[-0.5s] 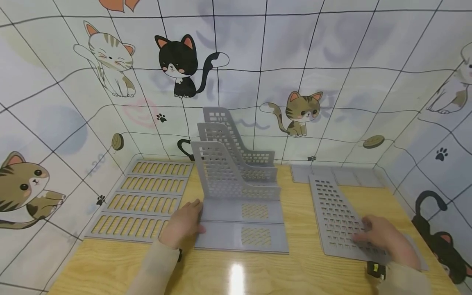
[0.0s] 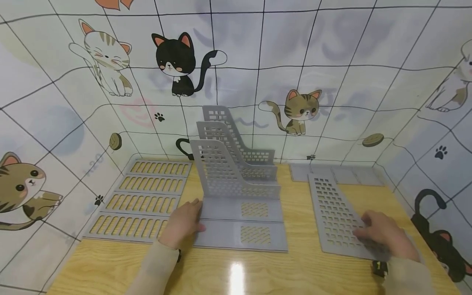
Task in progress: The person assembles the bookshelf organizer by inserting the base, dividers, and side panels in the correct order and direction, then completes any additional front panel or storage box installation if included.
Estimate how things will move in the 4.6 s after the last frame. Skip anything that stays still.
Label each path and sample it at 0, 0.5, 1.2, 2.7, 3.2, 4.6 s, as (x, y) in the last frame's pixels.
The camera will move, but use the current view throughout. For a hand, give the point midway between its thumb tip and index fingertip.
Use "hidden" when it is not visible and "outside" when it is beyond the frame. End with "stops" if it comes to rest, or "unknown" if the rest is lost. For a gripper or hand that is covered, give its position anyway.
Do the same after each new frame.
gray perforated divider panel: (347, 226) (336, 216) (320, 199) (300, 201) (296, 201) (239, 198)

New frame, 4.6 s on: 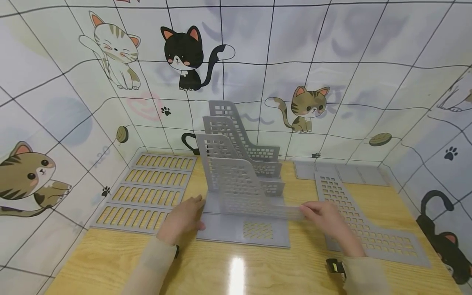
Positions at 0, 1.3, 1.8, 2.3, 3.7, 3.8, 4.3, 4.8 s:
gray perforated divider panel: (243, 194) (229, 193) (232, 192) (233, 188) (232, 184) stops
gray perforated side panel: (355, 225) (355, 225) (355, 225) (360, 226) (345, 201) (342, 204) (335, 209) (339, 211)
left hand: (207, 214) (205, 221) (212, 184) (214, 177) (215, 176) stops
right hand: (303, 211) (287, 207) (311, 209) (368, 229) (352, 214) (348, 214) (341, 222) (344, 224)

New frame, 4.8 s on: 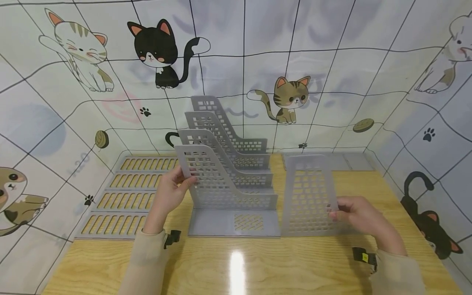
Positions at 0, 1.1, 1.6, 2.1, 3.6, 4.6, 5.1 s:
gray perforated side panel: (318, 206) (315, 213) (293, 214) (277, 215) (269, 220) stops
left hand: (199, 173) (199, 175) (198, 176) (185, 169) (180, 173) (199, 196) (191, 200)
right hand: (330, 213) (328, 224) (308, 226) (308, 226) (325, 232) (331, 239) (327, 235)

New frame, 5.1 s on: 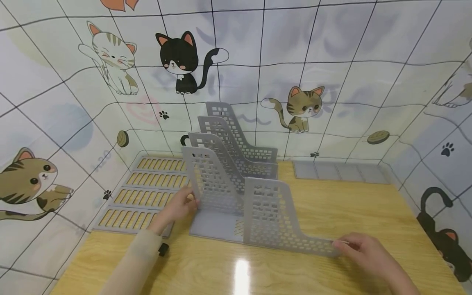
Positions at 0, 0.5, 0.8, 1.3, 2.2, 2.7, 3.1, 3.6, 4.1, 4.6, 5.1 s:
gray file organizer base with upright dividers: (237, 186) (238, 186) (245, 189) (245, 189) (248, 191) stops
gray perforated divider panel: (221, 186) (221, 185) (228, 181) (228, 175) (235, 187) (236, 190) (236, 190) (236, 190) (236, 189) (235, 189) (233, 191)
gray perforated side panel: (279, 222) (276, 223) (244, 223) (241, 219) (229, 223) (229, 225) (230, 224) (230, 224) (232, 222) (231, 222) (224, 222)
left hand: (202, 200) (198, 206) (204, 209) (204, 210) (211, 214) (203, 196) (191, 171) (203, 164) (205, 164) (205, 167) (196, 170)
right hand: (337, 245) (337, 249) (317, 250) (313, 247) (297, 250) (299, 253) (301, 232) (303, 220) (299, 220) (300, 225) (297, 220)

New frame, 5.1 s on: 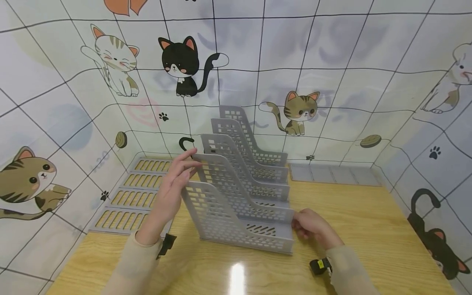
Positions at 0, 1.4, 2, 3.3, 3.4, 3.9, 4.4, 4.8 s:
gray file organizer base with upright dividers: (247, 192) (273, 182) (309, 188) (298, 184) (300, 183) (305, 181) (302, 179) (302, 179)
gray perforated divider panel: (232, 191) (250, 196) (285, 208) (278, 206) (279, 205) (284, 207) stops
gray perforated side panel: (224, 221) (245, 223) (286, 238) (284, 238) (286, 237) (296, 236) (295, 232) (295, 232)
gray slotted back panel: (146, 192) (146, 192) (146, 192) (147, 193) (155, 196) (179, 199) (183, 197) (183, 197)
left hand: (197, 170) (196, 179) (219, 197) (184, 205) (189, 207) (213, 215) stops
right hand: (294, 221) (325, 190) (359, 189) (328, 164) (329, 163) (335, 160) (356, 189) (301, 224)

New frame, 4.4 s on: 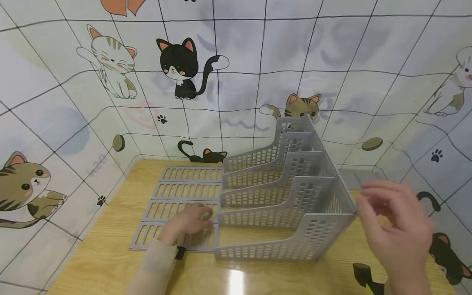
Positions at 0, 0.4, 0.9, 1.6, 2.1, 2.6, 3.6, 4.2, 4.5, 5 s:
gray perforated side panel: (301, 243) (301, 243) (298, 238) (300, 235) (300, 235) (298, 234) (296, 236) (296, 236) (296, 236) (292, 235)
right hand: (361, 197) (304, 232) (282, 232) (279, 241) (277, 242) (274, 238) (373, 195) (352, 193) (350, 193) (347, 192)

